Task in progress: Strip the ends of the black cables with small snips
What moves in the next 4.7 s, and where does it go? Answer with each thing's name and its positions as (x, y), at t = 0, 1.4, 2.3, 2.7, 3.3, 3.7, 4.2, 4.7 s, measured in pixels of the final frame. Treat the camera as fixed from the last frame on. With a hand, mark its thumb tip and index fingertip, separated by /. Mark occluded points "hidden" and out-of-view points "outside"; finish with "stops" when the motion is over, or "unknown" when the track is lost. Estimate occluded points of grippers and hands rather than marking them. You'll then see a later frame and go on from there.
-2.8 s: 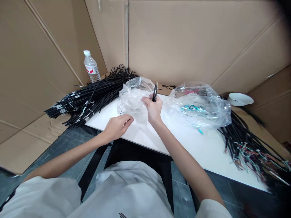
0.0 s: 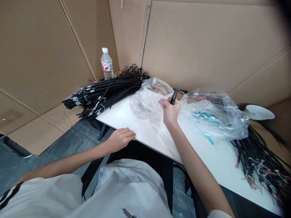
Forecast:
small black snips: (174, 97) (165, 104) (163, 107) (163, 108) (166, 109) (168, 108) (167, 92) (171, 92)
left hand: (135, 137)/(134, 137) (102, 122)/(109, 117) (144, 96)/(143, 96) (141, 85)/(143, 82) (109, 114)/(118, 114) (109, 127)/(112, 125) (140, 82)/(138, 85) (123, 111)/(128, 108)
right hand: (161, 99)/(169, 102) (152, 106)/(160, 110) (150, 107)/(159, 113) (151, 109)/(159, 115) (154, 111)/(162, 117) (155, 109)/(163, 115) (153, 96)/(162, 99) (158, 96)/(166, 100)

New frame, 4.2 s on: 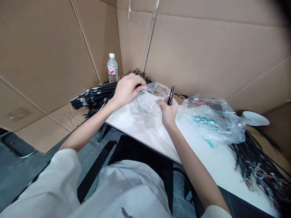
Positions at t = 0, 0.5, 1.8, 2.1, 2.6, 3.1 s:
small black snips: (171, 96) (174, 96) (173, 97) (175, 95) (176, 95) (178, 102)
left hand: (147, 87)/(144, 89) (129, 112)/(133, 110) unknown
right hand: (158, 100)/(166, 103) (161, 100)/(169, 103) (161, 100)/(169, 103) (164, 97)/(171, 101) (165, 98)/(171, 101) (165, 104)/(173, 108)

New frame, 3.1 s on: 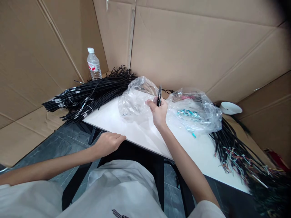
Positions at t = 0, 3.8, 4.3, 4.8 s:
small black snips: (159, 97) hidden hidden (242, 64)
single black cable: hidden hidden (89, 80) (123, 51)
left hand: (123, 137)/(125, 139) (143, 108)/(139, 113) (106, 75)/(102, 72) (131, 50)/(129, 55)

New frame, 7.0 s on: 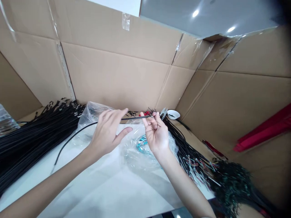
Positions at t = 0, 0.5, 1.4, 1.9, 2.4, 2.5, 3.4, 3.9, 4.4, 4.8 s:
small black snips: (163, 116) (181, 129) (155, 115) (162, 132) (126, 155) (127, 155) (157, 128) (159, 132) (157, 131) (153, 121)
single black cable: (95, 124) (93, 145) (78, 139) (91, 156) (95, 158) (96, 159) (92, 153) (94, 157) (100, 164) (92, 153)
left hand: (131, 126)/(128, 111) (134, 131)/(134, 134) (133, 141)/(130, 144) (136, 130)/(133, 134) (139, 122)/(139, 130) (140, 124)/(140, 132) (136, 135)/(137, 138) (137, 135)/(139, 145) (138, 135)/(140, 145) (134, 132)/(136, 141)
right hand: (157, 110)/(155, 115) (167, 131)/(171, 127) (150, 119)/(151, 116) (160, 133)/(158, 146) (130, 149)/(121, 156) (132, 151)/(122, 158) (142, 131)/(151, 136) (144, 134)/(153, 139) (144, 134)/(153, 138) (140, 127)/(149, 132)

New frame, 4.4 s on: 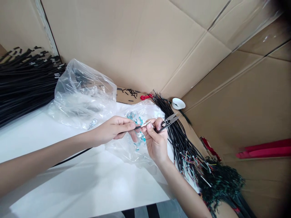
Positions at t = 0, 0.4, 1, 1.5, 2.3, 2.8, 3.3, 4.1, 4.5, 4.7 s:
small black snips: (167, 123) (166, 109) (166, 101) (168, 127) (163, 132) (164, 124) (157, 145) (156, 147) (157, 146) (158, 146)
single black cable: (75, 156) (59, 141) (29, 162) (55, 170) (78, 158) (63, 151) (61, 151) (55, 151) (52, 151) (52, 151)
left hand: (139, 124)/(137, 135) (135, 118)/(134, 131) (132, 119)/(129, 131) (138, 132)/(138, 137) (136, 131)/(132, 136) (127, 136)/(131, 139) (123, 138)/(127, 144) (123, 140)/(126, 146) stops
right hand: (147, 123)/(157, 130) (146, 113)/(155, 122) (150, 98)/(152, 109) (148, 126)/(156, 135) (144, 129)/(154, 139) (165, 124)/(163, 134) (151, 148)/(159, 148) (150, 147)/(158, 150) (152, 146)/(159, 149) (152, 146)/(160, 150)

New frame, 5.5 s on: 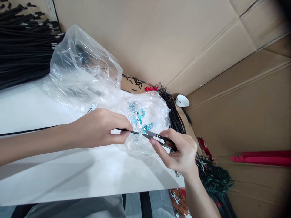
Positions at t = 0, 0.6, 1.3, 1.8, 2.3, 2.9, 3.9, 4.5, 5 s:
small black snips: (160, 140) (159, 140) (162, 142) (160, 142) (159, 142) (158, 142) (162, 139) (160, 129) (151, 123)
single black cable: (43, 128) (46, 132) (45, 132) (43, 133) (43, 133) (45, 132) (52, 114) (55, 115) (53, 108)
left hand: (124, 132)/(127, 138) (128, 131)/(131, 136) (130, 131)/(131, 139) (130, 131)/(129, 140) (130, 132)/(133, 139) (130, 132)/(131, 140) (119, 133)/(131, 135) (119, 130)/(130, 132) (125, 132)/(137, 138)
right hand: (151, 139)/(160, 144) (150, 139)/(160, 145) (152, 140)/(163, 146) (152, 140)/(162, 146) (150, 140)/(160, 147) (148, 141)/(159, 148) (146, 132)/(157, 146) (148, 133)/(150, 130) (146, 130)/(154, 135)

